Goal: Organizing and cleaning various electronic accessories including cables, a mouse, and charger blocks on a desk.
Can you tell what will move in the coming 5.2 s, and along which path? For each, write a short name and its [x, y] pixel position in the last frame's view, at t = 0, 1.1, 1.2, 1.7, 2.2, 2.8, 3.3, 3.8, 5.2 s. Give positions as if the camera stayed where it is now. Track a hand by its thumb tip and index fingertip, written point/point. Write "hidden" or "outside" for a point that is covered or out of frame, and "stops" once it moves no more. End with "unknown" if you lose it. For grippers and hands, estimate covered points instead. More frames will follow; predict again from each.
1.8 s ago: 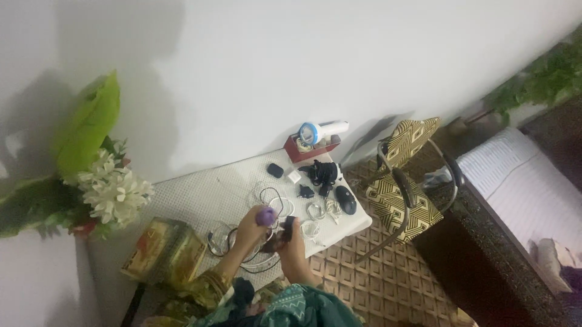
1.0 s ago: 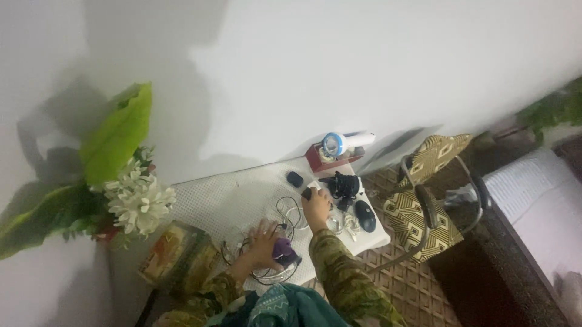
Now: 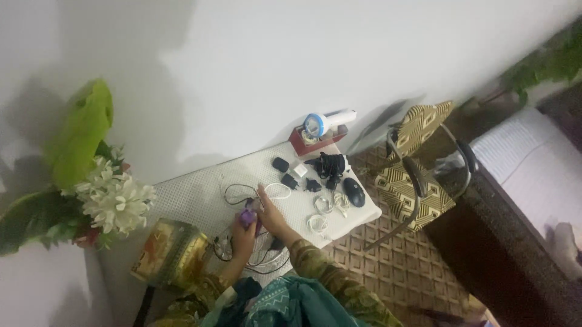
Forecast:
purple cloth: [247, 217] [264, 192] [263, 186] [249, 176] [196, 169] [206, 200] [235, 164] [286, 194] [239, 200]
white charging cable: [268, 259] [268, 259] [268, 259] [268, 259] [268, 259] [268, 259] [259, 211] [279, 234] [264, 237]
left hand: [257, 217]/[248, 212] [268, 199]/[255, 183] [270, 194]/[256, 181] [253, 173]/[248, 167] [197, 179]/[195, 158] [211, 188]/[201, 177] [248, 164]/[232, 158] [293, 196]/[302, 179] [192, 165]/[220, 169]
right hand: [256, 210]/[264, 186] [279, 255]/[289, 222] [278, 255]/[288, 222] [276, 266]/[286, 223] [279, 275]/[289, 229] [275, 273]/[287, 227] [276, 269]/[286, 225] [283, 202]/[282, 188] [273, 220]/[272, 225]

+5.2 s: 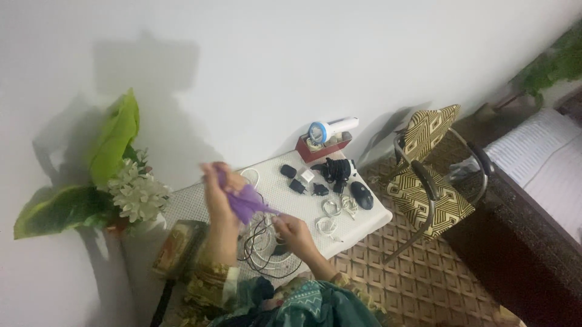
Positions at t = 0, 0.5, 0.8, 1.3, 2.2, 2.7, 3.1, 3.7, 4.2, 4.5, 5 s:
purple cloth: [244, 202] [295, 227] [284, 216] [269, 210] [266, 185] [288, 221] [265, 211] [222, 184] [181, 188] [187, 198] [187, 198]
white charging cable: [264, 227] [294, 191] [301, 196] [346, 199] [335, 199] [338, 197] [340, 196] [426, 199] [389, 191] [360, 181] [288, 206]
left hand: [199, 166]/[224, 170] [287, 192]/[298, 191] [295, 194]/[297, 197] [279, 185]/[280, 190] [260, 179]/[268, 168] [307, 212]/[297, 208] [283, 206]/[272, 204] [225, 170]/[216, 170] [202, 175]/[167, 192] [299, 203]/[303, 185] [288, 187]/[295, 187]
right hand: [279, 223]/[279, 228] [292, 197]/[293, 192] [306, 194]/[302, 191] [394, 199]/[389, 196] [350, 195]/[340, 194] [362, 191]/[356, 191] [401, 191]/[394, 190] [444, 202]/[437, 198] [411, 191]/[407, 187] [372, 182]/[365, 178] [294, 213]/[281, 214]

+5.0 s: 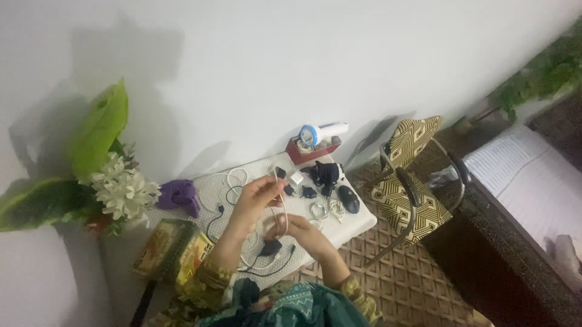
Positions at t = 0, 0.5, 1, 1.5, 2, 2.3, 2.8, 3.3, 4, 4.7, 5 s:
white charging cable: [283, 207] [284, 208] [354, 197] [338, 198] [313, 206] [312, 209] [314, 203] [294, 225] [289, 221] [315, 211] [316, 208]
left hand: [281, 189]/[287, 189] [266, 180]/[243, 161] [215, 180]/[229, 181] [237, 190]/[230, 182] [289, 202]/[304, 202] [281, 192]/[287, 189] [297, 217]/[300, 211] [290, 213]/[290, 210] [285, 204]/[286, 200] [294, 222]/[302, 214] [302, 232]/[303, 227]
right hand: [285, 215]/[271, 216] [297, 218]/[286, 221] [405, 220]/[388, 203] [371, 213]/[353, 199] [335, 207]/[312, 189] [322, 219]/[309, 202] [324, 196]/[321, 190] [296, 222]/[286, 216] [288, 227]/[277, 217] [321, 206]/[311, 192] [311, 210]/[314, 193]

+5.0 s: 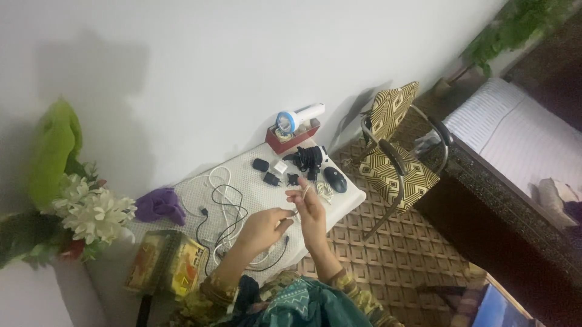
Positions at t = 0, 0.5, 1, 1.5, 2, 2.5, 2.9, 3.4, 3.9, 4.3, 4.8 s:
white charging cable: [302, 195] [285, 221] [283, 217] [304, 202] [311, 204] [273, 214] [269, 218] [289, 230] [335, 205] [317, 210] [287, 233]
left hand: [291, 222]/[292, 216] [276, 218]/[280, 214] [273, 210]/[274, 206] [282, 219]/[284, 215] [284, 241]/[291, 236] [271, 216]/[274, 211] [266, 211]/[261, 199] [249, 200]/[244, 192] [277, 223]/[277, 214] [291, 234]/[289, 232] [281, 225]/[289, 220]
right hand: [296, 198]/[297, 181] [288, 207]/[280, 226] [288, 207]/[274, 224] [327, 187]/[311, 180] [340, 183]/[330, 175] [286, 208]/[277, 200] [284, 222]/[269, 227] [303, 228]/[284, 237] [349, 197]/[333, 184] [322, 204]/[322, 189] [297, 219]/[277, 233]

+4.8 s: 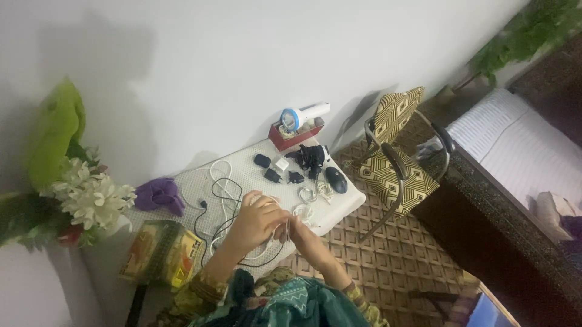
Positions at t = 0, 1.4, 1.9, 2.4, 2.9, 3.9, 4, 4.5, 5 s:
white charging cable: [287, 229] [297, 213] [290, 211] [286, 213] [283, 217] [304, 201] [303, 200] [291, 204] [289, 203]
left hand: [282, 221]/[289, 216] [286, 222]/[289, 209] [283, 220]/[285, 208] [277, 219]/[282, 205] [282, 223]/[284, 205] [250, 200]/[263, 209] [260, 205]/[267, 211] [274, 217]/[270, 204] [256, 204]/[251, 199]
right hand: [297, 216]/[277, 229] [314, 198]/[296, 204] [304, 201]/[293, 212] [302, 200]/[297, 214] [299, 201]/[296, 213] [321, 188]/[317, 199] [320, 188]/[315, 199] [307, 191]/[302, 204] [305, 191]/[300, 204]

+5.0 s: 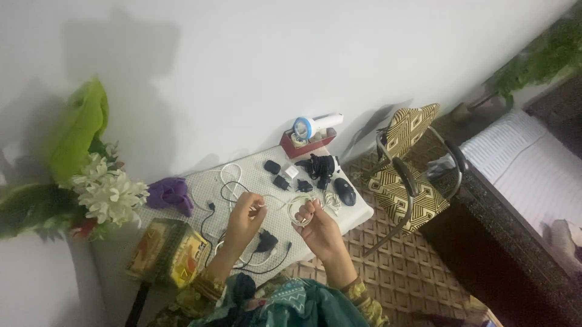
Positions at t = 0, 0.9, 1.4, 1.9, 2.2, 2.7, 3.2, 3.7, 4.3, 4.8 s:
white charging cable: [300, 211] [292, 214] [285, 211] [289, 212] [314, 204] [299, 209] [282, 221] [274, 219] [277, 220] [277, 225]
left hand: [267, 209]/[262, 204] [266, 206]/[267, 199] [286, 215]/[289, 203] [286, 223]/[286, 226] [286, 251]/[282, 255] [282, 266]/[287, 254] [270, 208]/[277, 218] [258, 205]/[266, 216] [266, 216]/[272, 216] [272, 219]/[278, 216]
right hand: [317, 200]/[312, 212] [310, 201]/[305, 214] [307, 202]/[299, 211] [306, 202]/[296, 213] [328, 191]/[319, 198] [313, 192]/[308, 205] [291, 204]/[283, 213] [283, 236]/[281, 223] [298, 216]/[295, 209] [292, 220]/[286, 217]

